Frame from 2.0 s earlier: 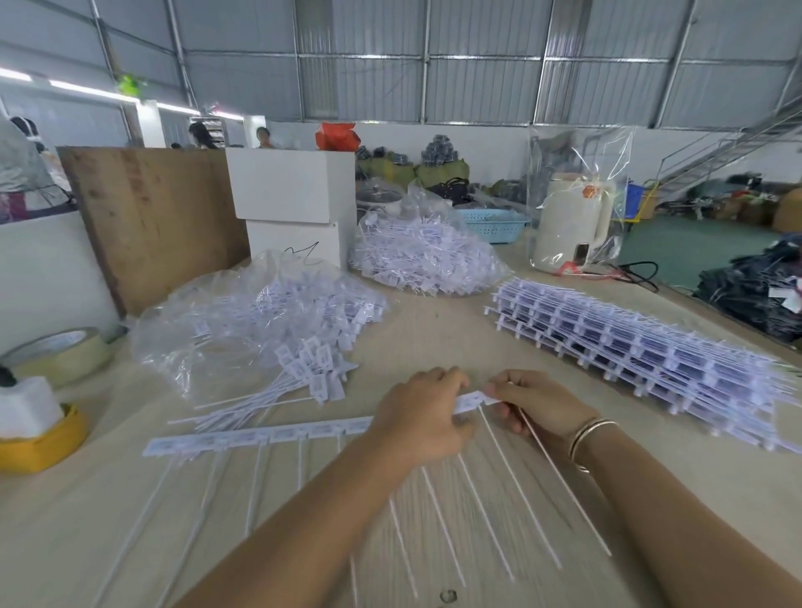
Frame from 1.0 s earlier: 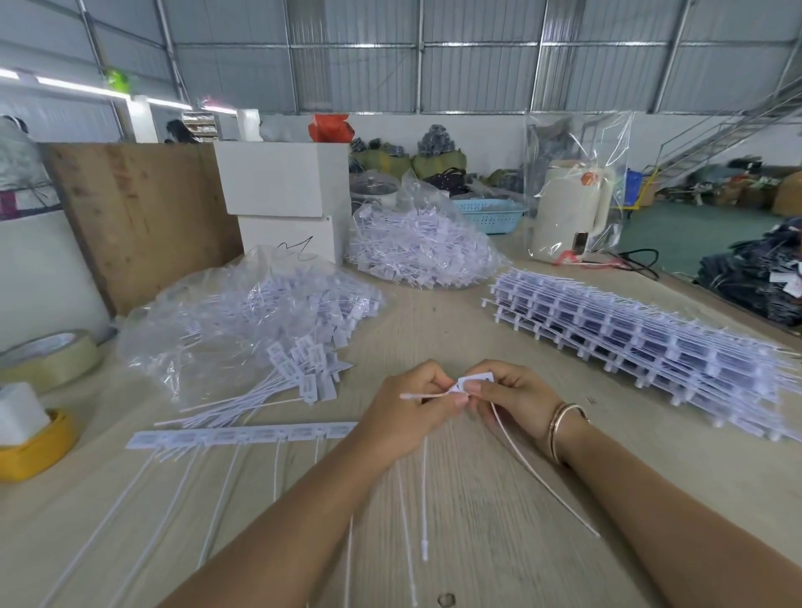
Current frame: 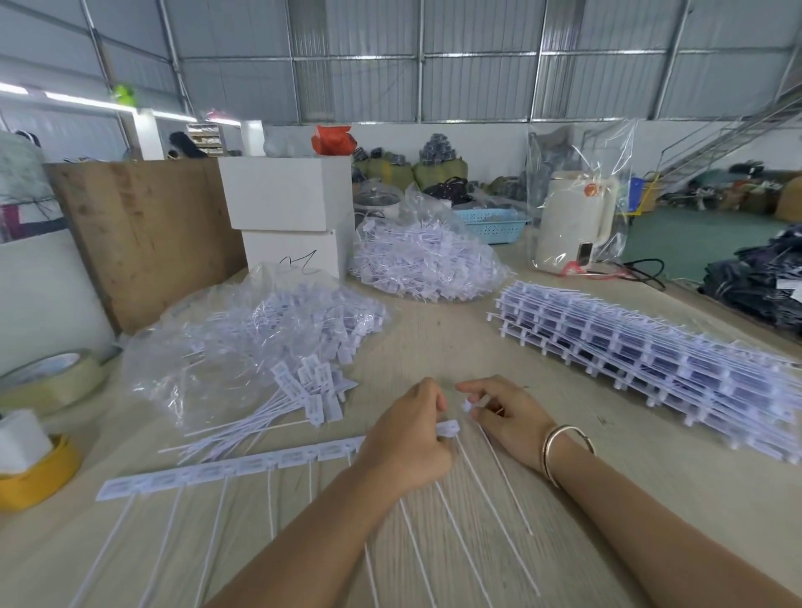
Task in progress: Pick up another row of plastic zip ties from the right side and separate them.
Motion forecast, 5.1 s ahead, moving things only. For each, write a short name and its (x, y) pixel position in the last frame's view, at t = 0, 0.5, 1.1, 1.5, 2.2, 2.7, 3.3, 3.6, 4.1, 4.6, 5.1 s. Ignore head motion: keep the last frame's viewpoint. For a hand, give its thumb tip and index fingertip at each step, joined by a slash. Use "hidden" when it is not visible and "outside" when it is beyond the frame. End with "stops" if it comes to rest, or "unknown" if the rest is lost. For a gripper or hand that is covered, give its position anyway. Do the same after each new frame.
row of white zip ties: (286, 459) (309, 454) (316, 452) (306, 452) (287, 450) (319, 439) (314, 446) (314, 450) (317, 438) (330, 438) (329, 443)
small bunch of white zip ties: hidden hidden hidden hidden hidden hidden (503, 513) (502, 502) (487, 507) (490, 495) (490, 495)
left hand: (438, 434)/(442, 412) (445, 425)/(451, 406) (449, 419)/(439, 417) (452, 422)/(448, 424) (437, 416)/(419, 401) (433, 419)/(428, 406) (438, 405)/(436, 412) (441, 401)/(442, 410) (439, 407)/(430, 369) (431, 410)/(426, 393) (435, 406)/(432, 410)
right hand: (473, 407)/(455, 387) (461, 406)/(465, 419) (449, 419)/(444, 419) (458, 412)/(449, 415) (456, 380)/(455, 386) (453, 396)/(456, 410) (442, 398)/(444, 404) (458, 383)/(456, 391) (440, 384)/(437, 385) (451, 387)/(451, 396) (445, 398)/(445, 401)

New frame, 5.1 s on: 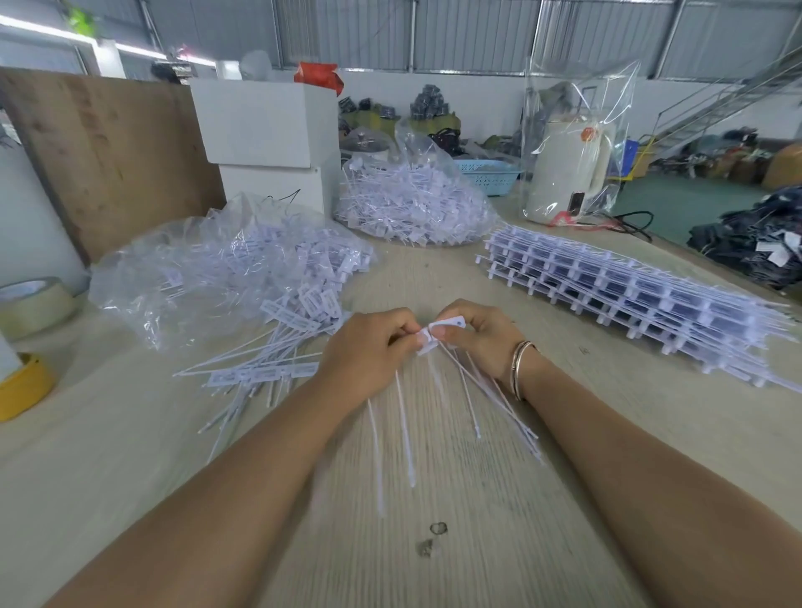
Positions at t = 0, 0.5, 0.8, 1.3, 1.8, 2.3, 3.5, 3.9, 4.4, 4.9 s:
row of white zip ties: (313, 369) (306, 364) (318, 364) (355, 350) (338, 355) (353, 356) (364, 352) (364, 345) (405, 335) (409, 330)
left hand: (421, 334)/(418, 339) (413, 336)/(403, 299) (436, 331)/(423, 283) (420, 334)/(411, 323) (418, 336)/(417, 333) (433, 338)/(421, 304) (423, 327)/(419, 333) (419, 329)/(415, 307) (434, 331)/(415, 321) (422, 331)/(424, 302)
right hand: (431, 327)/(431, 330) (445, 323)/(446, 313) (420, 325)/(420, 337) (427, 328)/(433, 338) (430, 323)/(429, 326) (417, 326)/(413, 333) (431, 318)/(433, 326) (448, 314)/(449, 307) (445, 311)/(439, 317) (458, 308)/(454, 319)

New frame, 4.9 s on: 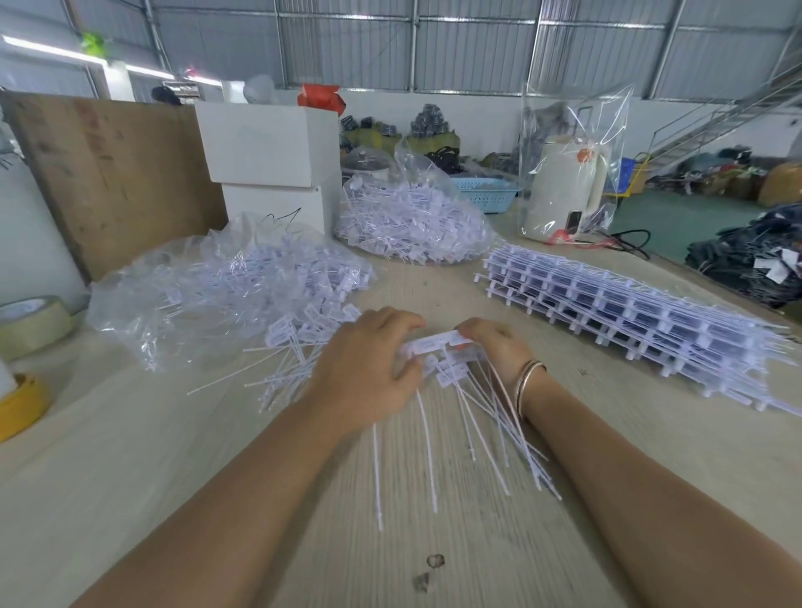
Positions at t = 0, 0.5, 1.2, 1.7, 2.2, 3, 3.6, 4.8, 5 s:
row of white zip ties: (407, 351) (404, 355) (393, 354) (412, 348) (409, 351) (385, 360) (422, 353) (412, 338) (414, 345)
left hand: (420, 353)/(422, 323) (418, 352)/(418, 346) (413, 352)/(412, 328) (428, 356)/(428, 327) (412, 354)/(414, 344) (416, 348)/(421, 345) (434, 351)/(434, 305) (415, 342)/(430, 340) (415, 350)/(420, 334)
right hand: (457, 328)/(452, 339) (428, 343)/(428, 344) (446, 327)/(448, 326) (443, 331)/(440, 342) (425, 346)/(425, 347) (437, 334)/(436, 339) (426, 336)/(426, 350) (469, 315)/(470, 318) (449, 324)/(456, 330)

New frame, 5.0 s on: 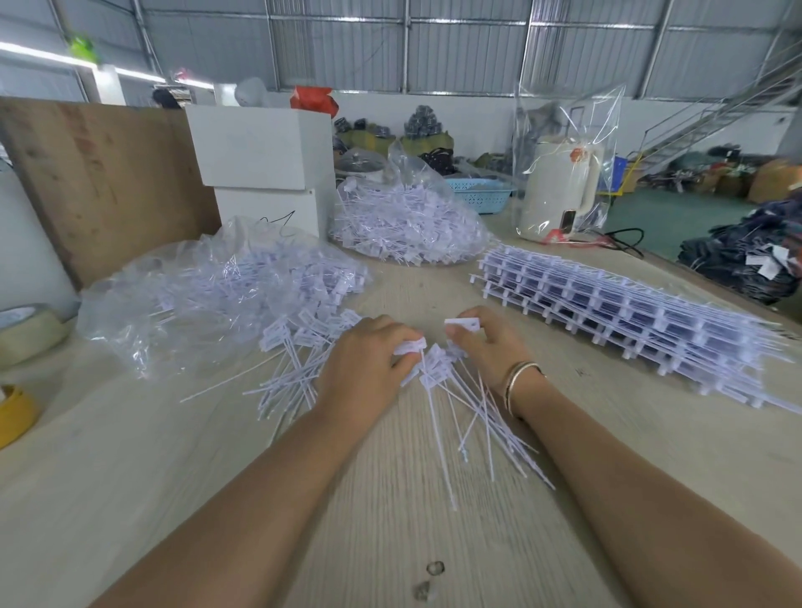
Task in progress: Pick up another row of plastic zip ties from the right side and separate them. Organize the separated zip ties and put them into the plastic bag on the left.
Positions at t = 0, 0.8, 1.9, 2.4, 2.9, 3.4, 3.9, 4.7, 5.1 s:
bunch of loose white zip ties: (298, 356) (298, 356) (298, 356) (317, 345) (325, 347) (338, 348) (352, 350) (323, 355) (312, 351)
small bunch of white zip ties: (466, 399) (466, 390) (428, 361) hidden hidden hidden hidden hidden hidden
left hand: (412, 353)/(417, 337) (428, 379)/(434, 359) (379, 387)/(384, 361) (320, 377)/(297, 327) (346, 368)/(287, 347) (370, 366)/(305, 347) (340, 379)/(327, 372) (342, 389)/(296, 356) (327, 369)/(287, 345)
right hand: (446, 326)/(453, 332) (486, 364)/(491, 375) (489, 348)/(459, 348) (499, 342)/(471, 336) (495, 344)/(468, 343) (372, 399)/(363, 390) (392, 374)/(373, 372) (423, 351)/(405, 353) (433, 351)/(414, 355)

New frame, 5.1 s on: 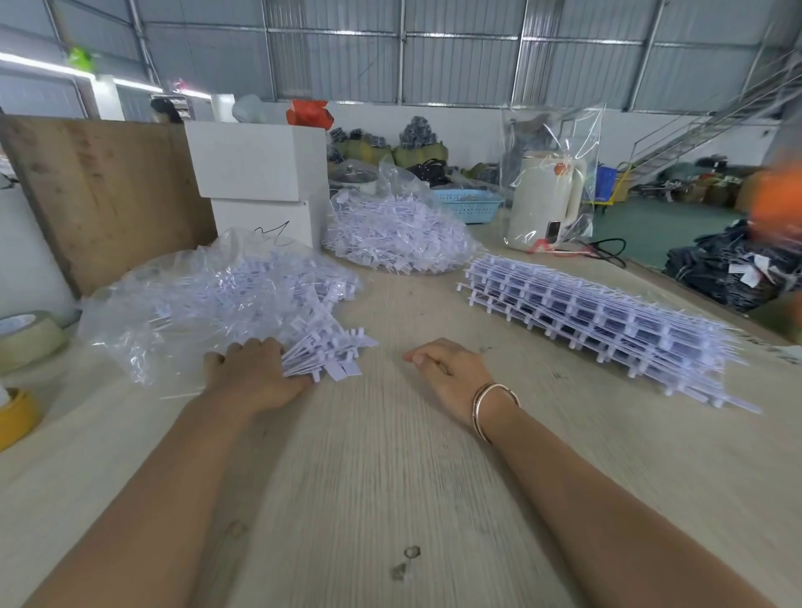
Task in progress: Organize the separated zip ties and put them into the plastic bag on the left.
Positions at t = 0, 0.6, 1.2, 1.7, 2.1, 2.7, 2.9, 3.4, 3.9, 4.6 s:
row of white zip ties: hidden (581, 348) (574, 341) (568, 346) (540, 358) (517, 352) (511, 353) (519, 349) (477, 375) (360, 392)
stack of zip tie rows: (599, 321) (599, 321) (599, 321) (599, 321) (599, 321) (587, 311) (578, 312) (571, 311) (581, 312) (588, 310)
left hand: (318, 372)/(279, 350) (447, 396)/(468, 381) (470, 383)/(485, 376) (536, 343)/(547, 339) (500, 351)/(515, 351) (494, 354)/(497, 344) (483, 355)/(489, 345) (537, 361)/(520, 344) (466, 353)/(480, 362) (400, 323)/(411, 342)
right hand: (417, 355)/(400, 359) (546, 339)/(540, 328) (549, 322)/(536, 314) (540, 353)/(529, 354) (540, 356)/(533, 347) (521, 330)/(505, 336) (535, 317)/(517, 335) (549, 311)/(528, 324) (521, 333)/(514, 335) (498, 314)/(484, 329)

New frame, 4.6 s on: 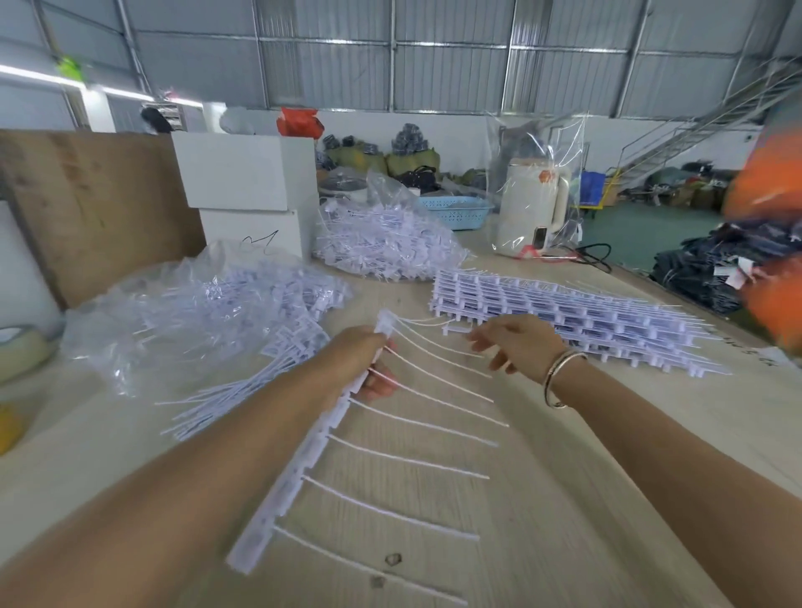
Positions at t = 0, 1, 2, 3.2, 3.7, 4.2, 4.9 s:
row of white zip ties: (345, 401) (321, 315) (342, 382) (273, 427) (248, 427) (281, 416) (281, 423)
white zip tie with tag: hidden hidden (506, 431) (487, 450) (448, 444) stops
left hand: (385, 331)/(396, 351) (355, 292)/(359, 319) (352, 378)/(344, 403) (427, 398)/(420, 402) (418, 399)/(410, 367) (407, 400)/(416, 375) (409, 395)/(396, 401)
right hand: (481, 322)/(467, 336) (468, 272)/(467, 256) (461, 364)/(449, 363) (431, 392)/(423, 395) (437, 359)/(429, 357) (426, 376)/(426, 385) (416, 389)/(410, 391)

